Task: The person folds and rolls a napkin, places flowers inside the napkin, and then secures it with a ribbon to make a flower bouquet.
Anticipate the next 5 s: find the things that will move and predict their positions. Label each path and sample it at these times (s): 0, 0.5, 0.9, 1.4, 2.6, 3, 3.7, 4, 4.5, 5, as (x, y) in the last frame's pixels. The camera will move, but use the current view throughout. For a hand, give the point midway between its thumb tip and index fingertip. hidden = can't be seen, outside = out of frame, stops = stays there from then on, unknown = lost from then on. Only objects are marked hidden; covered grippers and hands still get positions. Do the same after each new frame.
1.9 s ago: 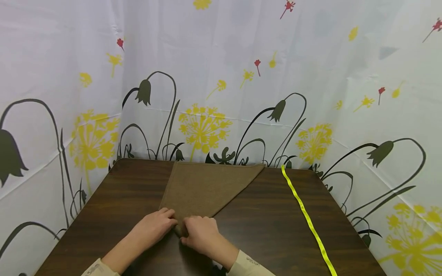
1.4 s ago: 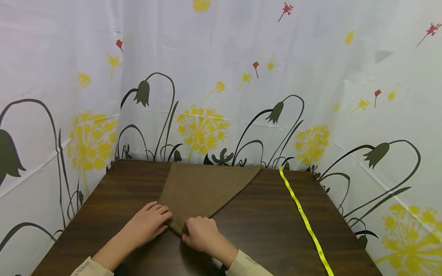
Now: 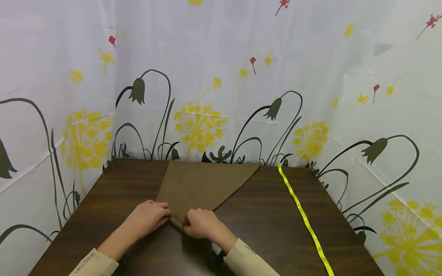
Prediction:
left hand: (162, 218) (164, 218) (163, 217) (165, 217) (170, 213) (171, 216) (171, 214) (174, 214) (174, 212) (171, 224)
right hand: (181, 228) (181, 231) (183, 231) (181, 227) (187, 226) (188, 229) (191, 225) (187, 221) (189, 222) (187, 232)

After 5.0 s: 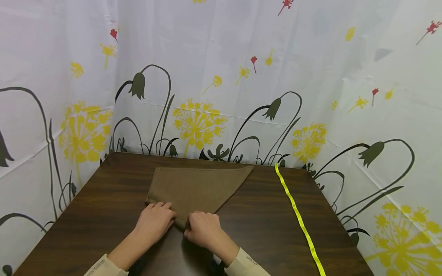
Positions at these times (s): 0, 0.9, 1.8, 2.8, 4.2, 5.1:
brown cloth napkin: (189, 190) (193, 189) (194, 189) (197, 187) (197, 187) (196, 191)
left hand: (167, 219) (171, 215) (172, 209) (176, 206) (174, 200) (171, 202)
right hand: (181, 228) (183, 220) (186, 220) (191, 213) (193, 214) (196, 219)

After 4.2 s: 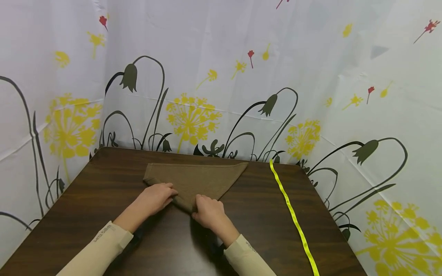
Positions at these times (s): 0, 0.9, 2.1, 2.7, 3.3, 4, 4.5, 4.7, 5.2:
brown cloth napkin: (191, 184) (191, 188) (193, 192) (192, 193) (193, 193) (192, 198) stops
left hand: (167, 197) (164, 199) (161, 198) (163, 199) (160, 198) (159, 206) (159, 207) stops
right hand: (187, 211) (190, 217) (191, 215) (193, 217) (194, 213) (197, 216) (199, 218) (199, 216) (200, 214)

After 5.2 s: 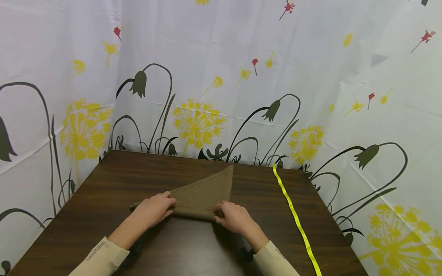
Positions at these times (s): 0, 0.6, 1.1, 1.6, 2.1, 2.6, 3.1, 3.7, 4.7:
left hand: (166, 211) (166, 208) (167, 206) (169, 205) (169, 211) (169, 206) (169, 206) (174, 208) (180, 207)
right hand: (205, 215) (207, 212) (207, 208) (208, 211) (211, 214) (212, 211) (212, 210) stops

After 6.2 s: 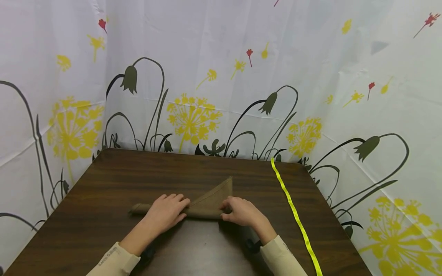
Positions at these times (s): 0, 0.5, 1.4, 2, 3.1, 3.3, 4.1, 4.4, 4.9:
brown cloth napkin: (196, 210) (196, 209) (196, 210) (198, 209) (199, 213) (199, 214) (201, 211) stops
left hand: (180, 210) (180, 209) (181, 208) (185, 208) (188, 212) (191, 210) (193, 208) (196, 211) (197, 205)

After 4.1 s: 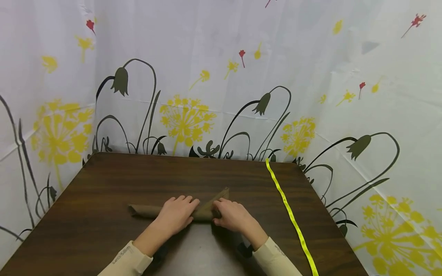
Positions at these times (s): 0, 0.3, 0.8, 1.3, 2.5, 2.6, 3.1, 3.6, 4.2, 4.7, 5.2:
brown cloth napkin: (195, 215) (199, 217) (199, 215) (199, 218) (199, 218) (199, 218) (199, 215) (199, 212) (199, 206) (189, 203) (188, 199)
left hand: (187, 212) (191, 215) (191, 208) (190, 217) (191, 216) (192, 215) (190, 212) (192, 209) (193, 204) (176, 205) (171, 200)
right hand: (205, 215) (205, 216) (206, 214) (205, 218) (208, 218) (210, 218) (210, 213) (210, 210) (212, 206) (212, 202) (212, 200)

